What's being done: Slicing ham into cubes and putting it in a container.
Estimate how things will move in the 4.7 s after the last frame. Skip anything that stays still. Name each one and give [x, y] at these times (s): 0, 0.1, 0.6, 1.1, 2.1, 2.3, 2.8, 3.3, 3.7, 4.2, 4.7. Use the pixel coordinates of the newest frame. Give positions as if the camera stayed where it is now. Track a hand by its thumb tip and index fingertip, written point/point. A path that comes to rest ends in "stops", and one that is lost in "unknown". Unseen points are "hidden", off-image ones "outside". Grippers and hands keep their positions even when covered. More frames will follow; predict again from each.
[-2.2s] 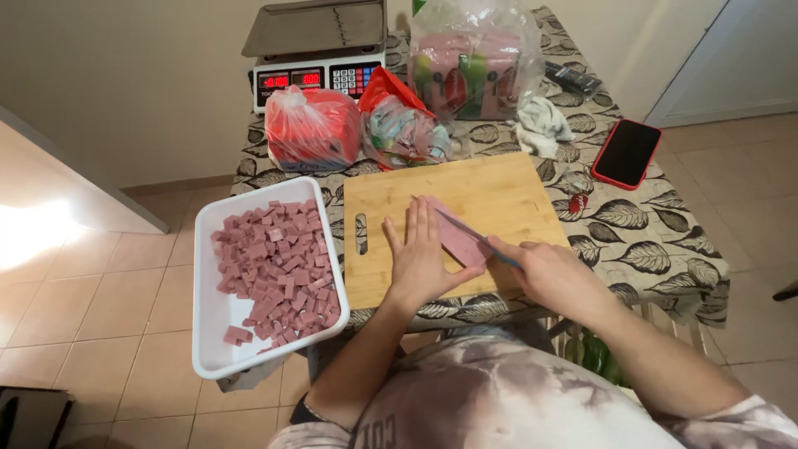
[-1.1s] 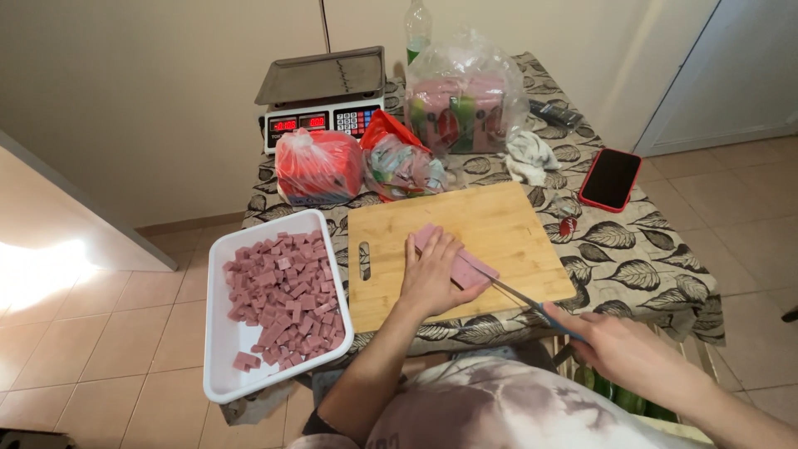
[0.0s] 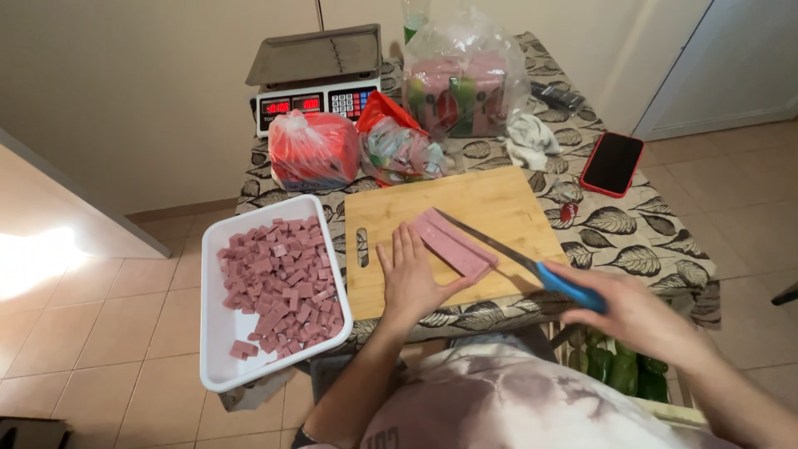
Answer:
blue-handled knife: [524, 262] [500, 259] [480, 255] [481, 263] [571, 286] [489, 263] [482, 270] [483, 281] [503, 288] [549, 320] [619, 297]
left hand: [471, 282]/[404, 227] [474, 282]/[405, 227] [474, 283]/[416, 224] [475, 279]/[423, 226] [476, 279]/[404, 221] [471, 291]/[404, 225] [459, 292]/[414, 225] [476, 295]/[462, 229] [476, 290]/[462, 232] [476, 293]/[462, 234] [467, 285]/[471, 241]
right hand: [553, 324]/[540, 259] [533, 319]/[515, 254] [508, 294]/[495, 253] [520, 295]/[493, 257] [627, 338]/[589, 279] [529, 306]/[508, 264] [511, 296]/[487, 263] [504, 305]/[485, 272] [546, 329]/[512, 281] [604, 374]/[561, 315] [688, 342]/[660, 298]

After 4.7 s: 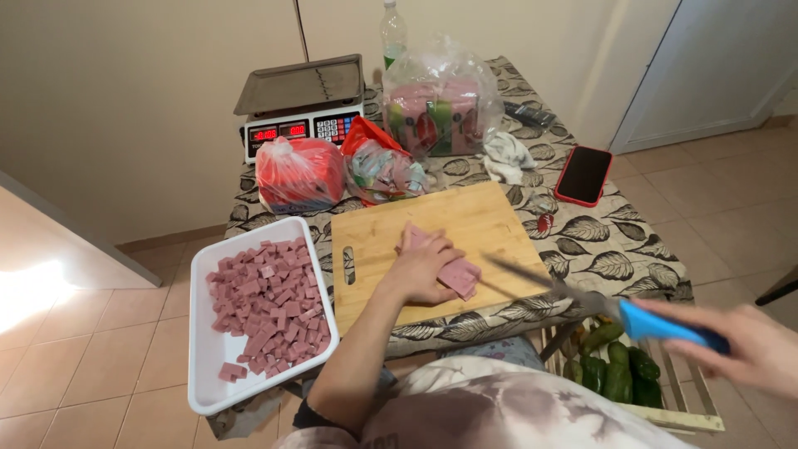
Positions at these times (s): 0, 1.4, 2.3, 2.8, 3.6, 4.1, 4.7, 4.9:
blue-handled knife: [603, 306] [493, 222] [502, 220] stops
left hand: [457, 300]/[459, 257] [433, 277]/[414, 249] [428, 282]/[414, 246] [426, 279]/[415, 246] stops
right hand: [671, 347]/[642, 305] [533, 263]/[510, 232] [525, 255]/[511, 236] stops

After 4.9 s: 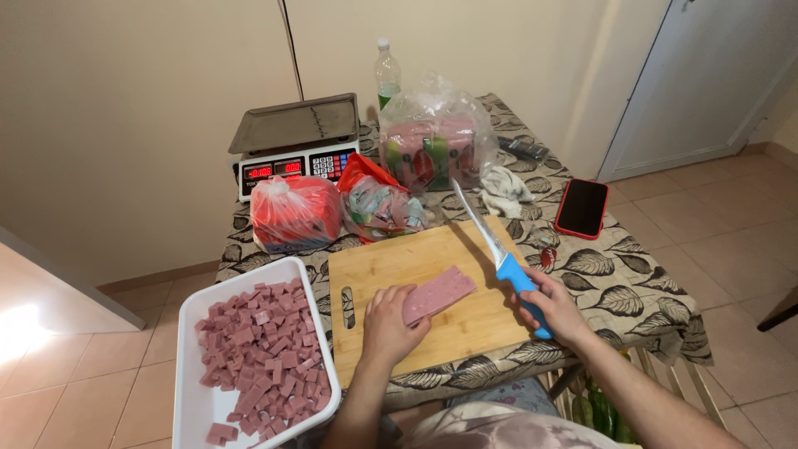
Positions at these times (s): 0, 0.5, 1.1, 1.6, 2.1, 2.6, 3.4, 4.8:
right hand: [523, 296]/[512, 270] [524, 296]/[512, 270] [524, 296]/[512, 271] [521, 298]/[511, 267] [554, 298]/[520, 261] [532, 306]/[509, 267] stops

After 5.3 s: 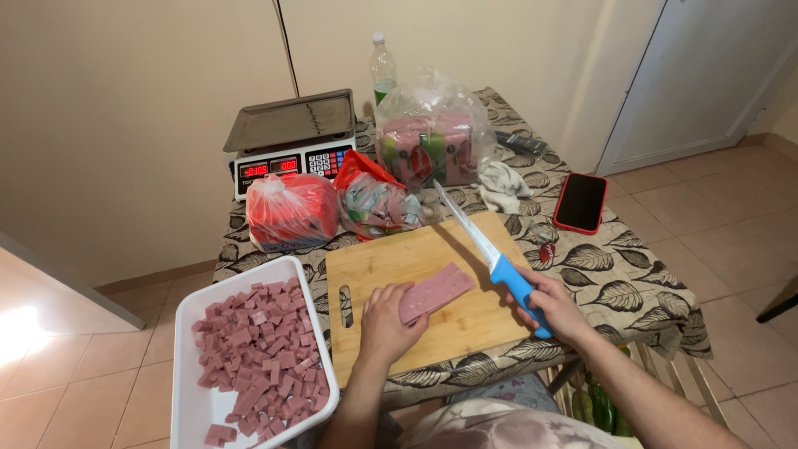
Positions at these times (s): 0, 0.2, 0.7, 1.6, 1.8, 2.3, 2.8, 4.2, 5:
blue-handled knife: [493, 257] [493, 257] [492, 257] [504, 246] [534, 270] [495, 308] [499, 315] [493, 320] [483, 328]
left hand: [423, 316]/[410, 286] [424, 316]/[410, 285] [424, 316]/[411, 285] [430, 311]/[411, 284] [448, 312]/[428, 288] [461, 299]/[431, 271] [456, 296]/[430, 272] [445, 311]/[417, 287] [445, 307]/[414, 287]
right hand: [530, 304]/[507, 266] [530, 305]/[506, 265] [531, 306]/[507, 268] [534, 280]/[522, 265] [538, 299]/[532, 279] [520, 343]/[494, 294] [518, 350]/[489, 297] [511, 356]/[483, 300] [496, 360]/[471, 304]

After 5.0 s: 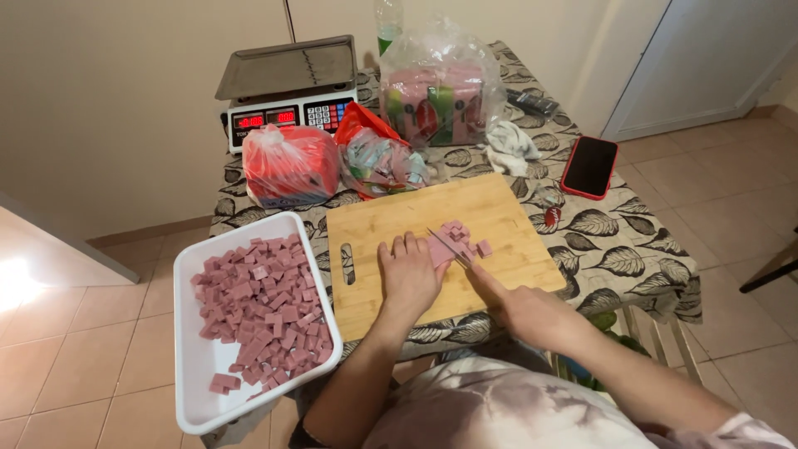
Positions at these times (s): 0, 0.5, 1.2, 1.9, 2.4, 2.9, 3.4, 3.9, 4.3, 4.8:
blue-handled knife: [487, 282] [502, 290] [499, 296] [483, 295] [486, 298] [479, 298] [473, 300] [481, 299] [470, 301] [485, 313]
left hand: [448, 262]/[417, 242] [437, 278]/[405, 241] [430, 274]/[404, 247] [431, 274]/[404, 246] [431, 274]/[402, 248] [429, 273]/[401, 250] [424, 274]/[400, 254] [427, 284]/[399, 255] [421, 282]/[396, 260] [421, 282]/[392, 255]
right hand: [498, 313]/[476, 258] [516, 322]/[487, 261] [516, 326]/[484, 271] [498, 324]/[467, 269] [500, 325]/[470, 267] [500, 328]/[468, 273] [483, 329]/[452, 273] [502, 333]/[465, 273] [488, 326]/[451, 273] [495, 329]/[460, 283]

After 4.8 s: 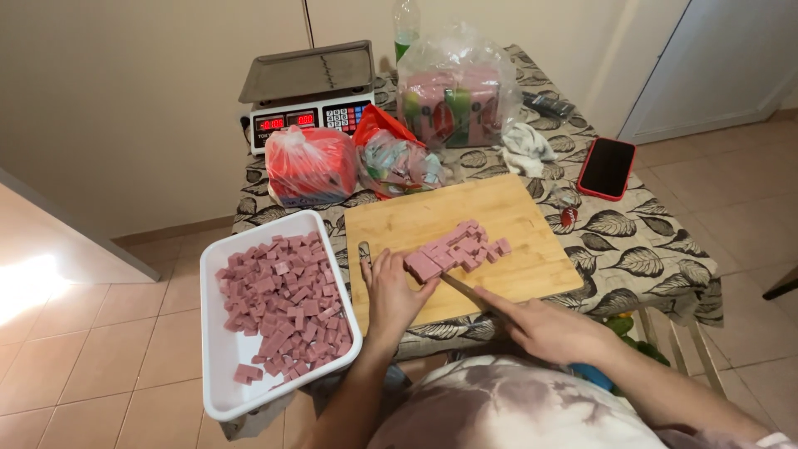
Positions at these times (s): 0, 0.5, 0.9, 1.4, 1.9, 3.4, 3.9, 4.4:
blue-handled knife: [501, 312] [484, 303] [482, 306] [511, 313] [491, 312] [560, 297] [567, 268] [578, 209]
pink ham slab: [450, 251] [450, 251] [450, 251] [450, 251] [450, 251] [450, 251] [457, 251] [468, 242]
handful of ham cubes: hidden hidden hidden hidden hidden [426, 262] [431, 263] [442, 250]
left hand: [437, 281]/[408, 254] [435, 280]/[410, 257] [433, 278]/[407, 258] [436, 288]/[405, 258] [431, 280]/[407, 265] [418, 277]/[403, 244] [416, 255]/[416, 238] [477, 263]/[462, 228]
right hand: [511, 329]/[477, 281] [503, 328]/[470, 275] [499, 327]/[463, 278] [523, 335]/[486, 277] [500, 328]/[468, 278] [564, 317]/[536, 266] [575, 294]/[548, 244] [581, 224]/[586, 193]

